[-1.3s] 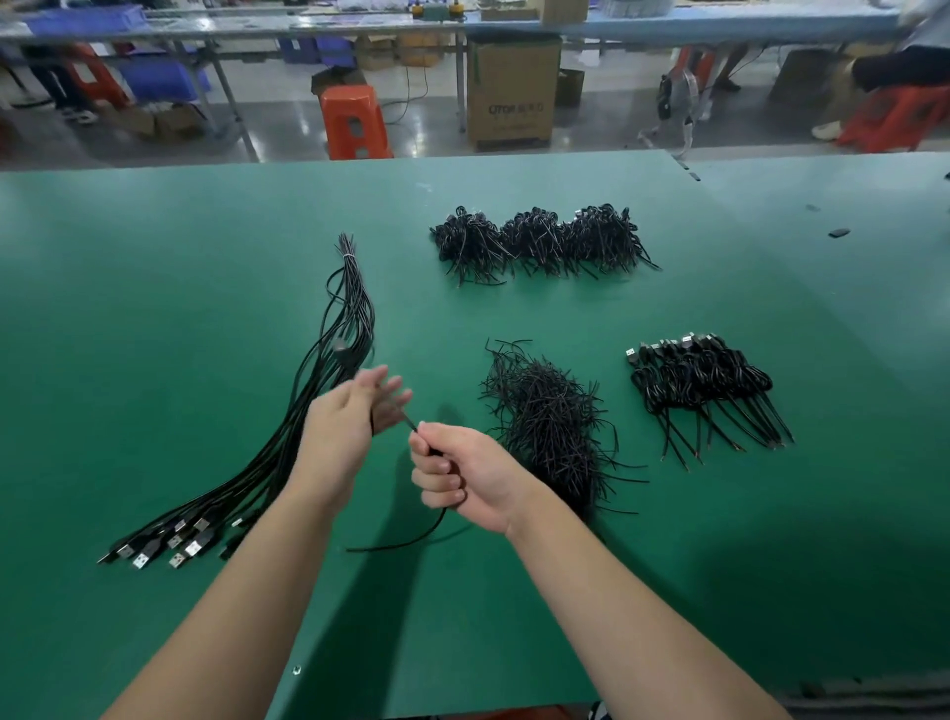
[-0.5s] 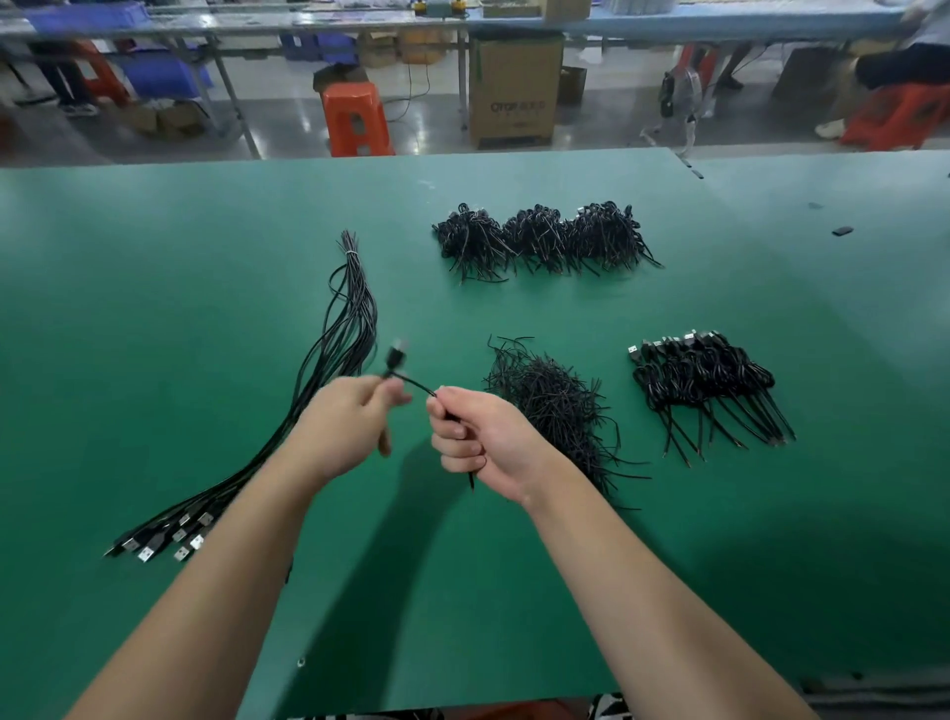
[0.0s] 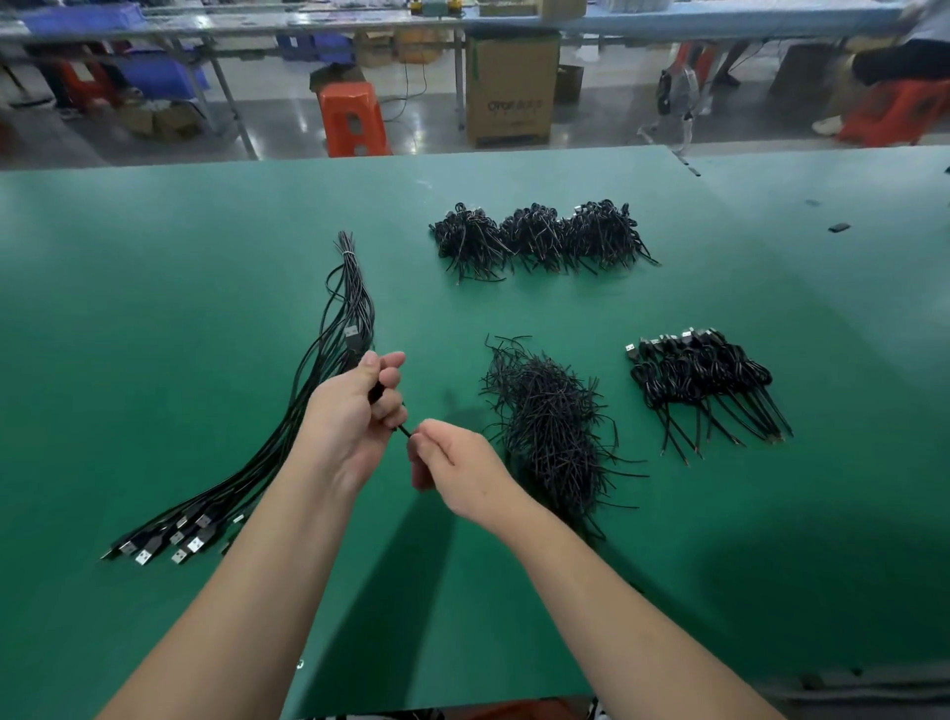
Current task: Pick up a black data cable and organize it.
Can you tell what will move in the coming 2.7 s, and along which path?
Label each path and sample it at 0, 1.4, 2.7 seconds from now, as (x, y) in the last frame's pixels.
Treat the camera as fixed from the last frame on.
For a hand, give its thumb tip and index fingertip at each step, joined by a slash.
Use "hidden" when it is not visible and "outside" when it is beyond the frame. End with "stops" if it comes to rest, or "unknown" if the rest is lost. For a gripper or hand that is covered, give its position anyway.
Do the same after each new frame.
black USB data cable: (378, 393) (415, 429) (411, 448)
left hand: (372, 355)/(400, 359) (428, 391)/(448, 421) (411, 420)/(409, 438)
right hand: (418, 440)/(415, 466) (398, 455)/(417, 440) (394, 455)/(403, 445)

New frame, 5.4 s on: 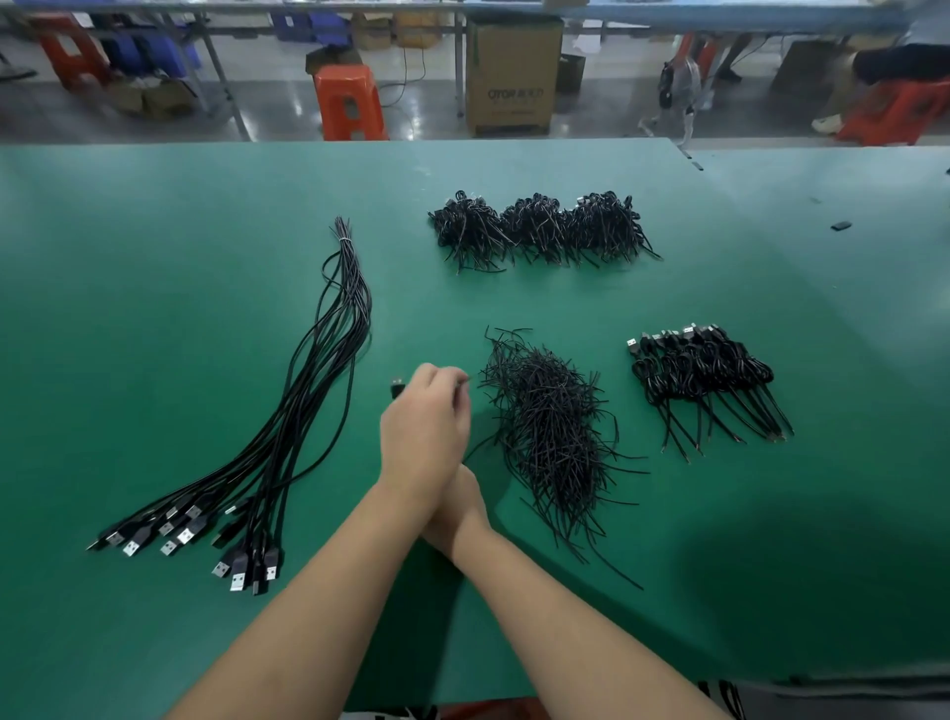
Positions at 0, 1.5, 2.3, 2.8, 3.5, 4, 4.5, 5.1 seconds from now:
black USB data cable: (399, 392) (408, 437) (405, 458) (387, 475) (387, 472) (396, 472) (394, 477) (401, 474)
black twist tie: hidden (424, 428) (411, 443) (396, 459) (391, 459) hidden hidden hidden
left hand: (462, 383)/(459, 381) (380, 456)/(388, 456) (401, 444)/(406, 449) (386, 465)/(392, 470) (394, 440)/(377, 442) (394, 453)/(390, 464) (385, 465)/(389, 469) (377, 469)/(375, 470)
right hand: (419, 478)/(407, 479) (416, 440)/(415, 468) (405, 458)/(418, 481) (391, 487)/(408, 496) (394, 479)/(412, 495) (399, 478)/(412, 489) (396, 490)/(410, 498) (380, 481)/(394, 488)

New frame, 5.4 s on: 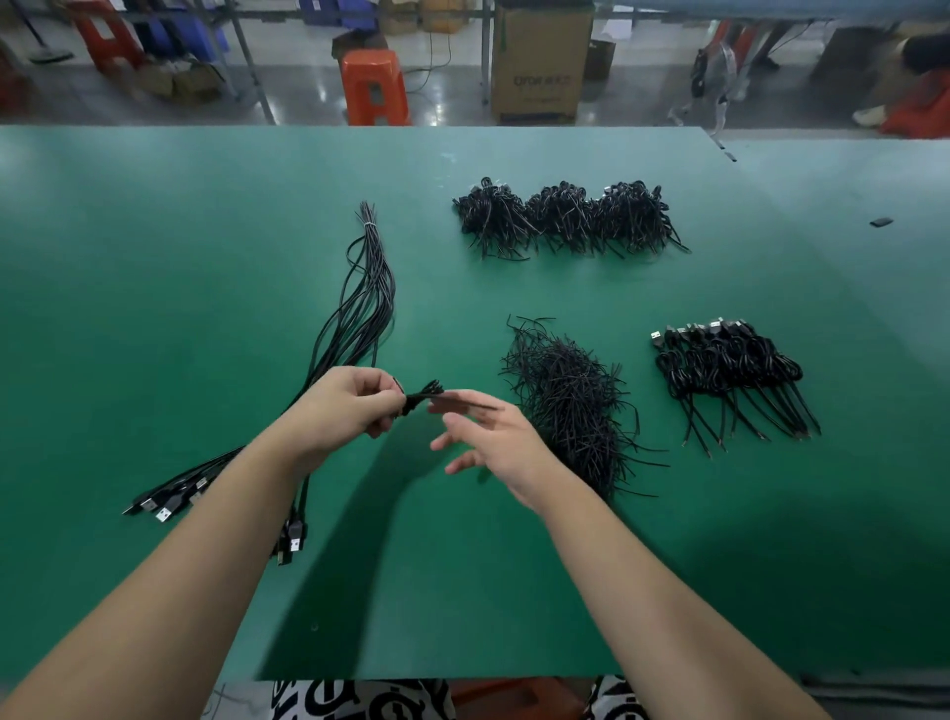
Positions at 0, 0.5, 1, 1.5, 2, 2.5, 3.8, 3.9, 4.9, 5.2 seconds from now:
black USB data cable: (420, 396) (444, 397) (452, 401) (455, 402) (454, 404) (459, 402) (468, 410) (473, 413) (475, 426) (468, 425)
black twist tie: hidden (431, 392) (445, 398) (436, 386) (446, 392) (447, 389) (461, 402) (465, 406) stops
left hand: (399, 403)/(396, 415) (429, 399)/(423, 409) (434, 397)/(431, 395) (437, 394)/(435, 403) (431, 391)/(432, 394) (435, 389)/(435, 396) (453, 406)/(452, 409) (453, 408)/(454, 411) (453, 408)/(456, 411) (451, 399)/(459, 401)
right hand: (444, 413)/(432, 404) (447, 392)/(441, 400) (451, 385)/(444, 409) (461, 406)/(442, 369) (451, 387)/(443, 390) (471, 377)/(448, 383) (467, 388)/(467, 369) (469, 388)/(470, 384) (466, 407)/(465, 436) (462, 399)/(469, 432)

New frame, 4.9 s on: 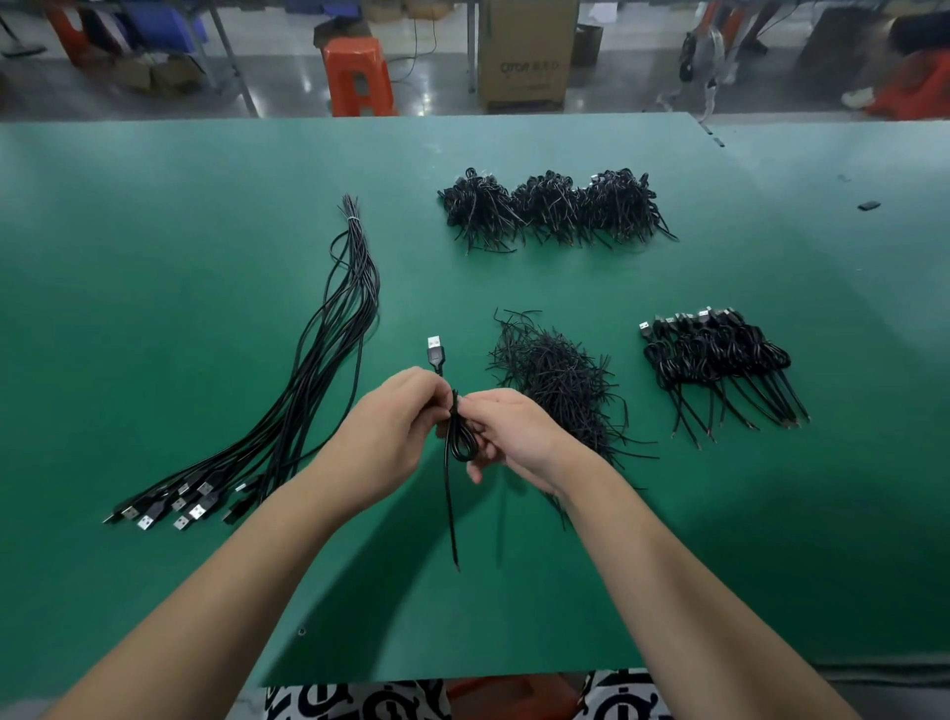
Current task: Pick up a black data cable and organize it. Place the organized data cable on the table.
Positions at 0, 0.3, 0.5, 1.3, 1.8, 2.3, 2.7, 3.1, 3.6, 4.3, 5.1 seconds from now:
black USB data cable: (457, 426) (449, 425) (453, 418) (457, 407) (660, 343) (680, 359) stops
black USB data cable: hidden hidden hidden (357, 369) (357, 369) (357, 369) (357, 369) (357, 369) (357, 369) (342, 402) (380, 370)
left hand: (436, 407)/(439, 410) (433, 398)/(441, 400) (441, 401)/(430, 377) (445, 363)/(432, 399) (398, 417)/(394, 402) (390, 421)/(392, 403) (391, 421)/(394, 404) (386, 426)/(385, 410) (366, 424)/(348, 401) (278, 440)/(289, 445) (393, 398)/(392, 391)
right hand: (450, 405)/(449, 435) (445, 398)/(452, 431) (448, 403)/(442, 432) (449, 402)/(455, 433) (650, 338)/(668, 362) (664, 361)/(706, 362) (652, 324)/(694, 324) (447, 380)/(449, 384) (431, 428)/(427, 430) (432, 430)/(427, 434) (391, 429)/(394, 379)

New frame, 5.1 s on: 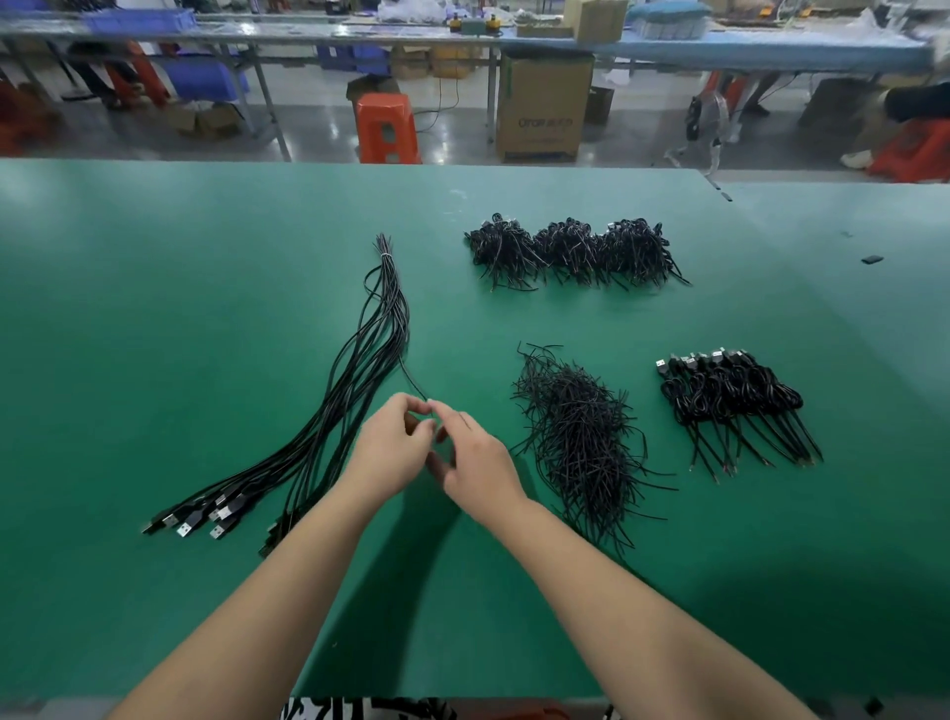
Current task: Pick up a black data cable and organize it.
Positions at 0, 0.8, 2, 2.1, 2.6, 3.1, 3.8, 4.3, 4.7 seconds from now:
black USB data cable: (420, 392) (465, 385) (537, 501) (540, 501) (516, 508) (510, 508) (462, 404) (447, 429) (455, 403)
left hand: (429, 419)/(428, 413) (455, 396)/(456, 402) (494, 341)/(525, 351) (492, 344)/(527, 353) (451, 324)/(494, 337) (478, 419)/(480, 458) (435, 342)/(475, 350) (466, 416)/(472, 460) (447, 365)/(477, 367)
right hand: (425, 449)/(430, 402) (505, 328)/(487, 359) (487, 363)/(488, 389) (487, 365)/(484, 394) (470, 400)/(482, 432) (492, 392)/(505, 419) (469, 412)/(480, 443) (483, 409)/(493, 432) (466, 399)/(475, 428)

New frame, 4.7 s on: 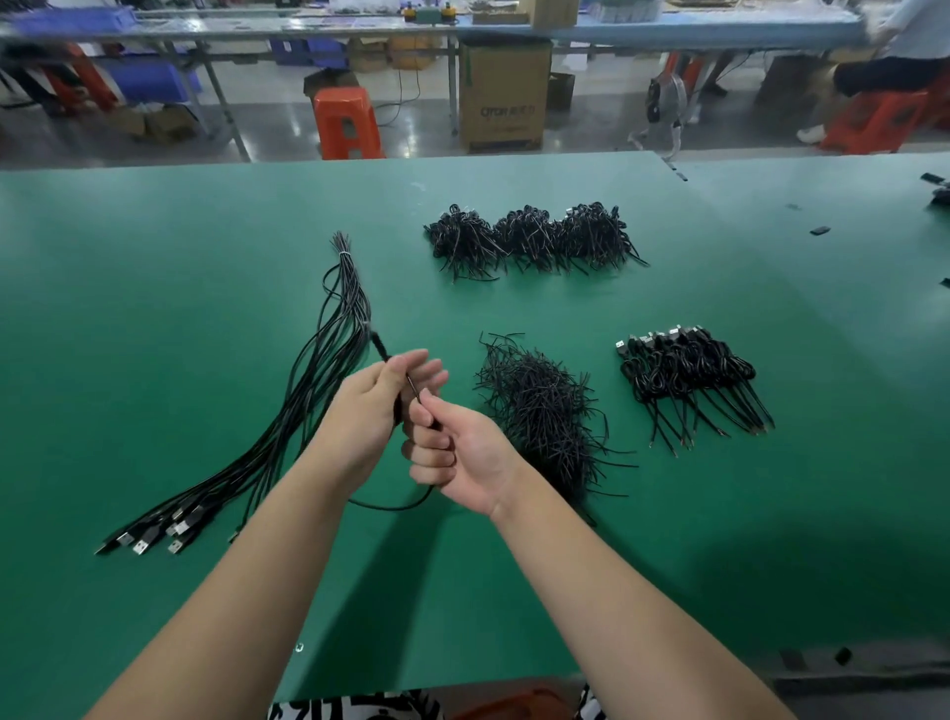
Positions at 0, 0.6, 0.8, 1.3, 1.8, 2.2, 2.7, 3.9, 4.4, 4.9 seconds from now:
black USB data cable: (404, 398) (410, 433) (413, 384) (389, 385) (417, 418) (419, 436) (424, 452) (421, 447) (419, 432) (414, 435)
left hand: (397, 360)/(428, 360) (425, 440)/(430, 474) (399, 385)/(420, 395) (387, 348)/(415, 351) (425, 372)/(446, 394) (443, 399)/(461, 427) (444, 420)/(456, 448) (417, 417)/(431, 455) (437, 423)/(427, 425) (425, 431)/(415, 445)
right hand: (417, 393)/(425, 421) (438, 402)/(445, 424) (437, 389)/(441, 412) (420, 425)/(411, 450) (398, 440)/(397, 427) (404, 466)/(414, 447) (411, 481)/(429, 466) (417, 456)/(429, 469) (427, 453)/(426, 441) (419, 455)/(401, 458)

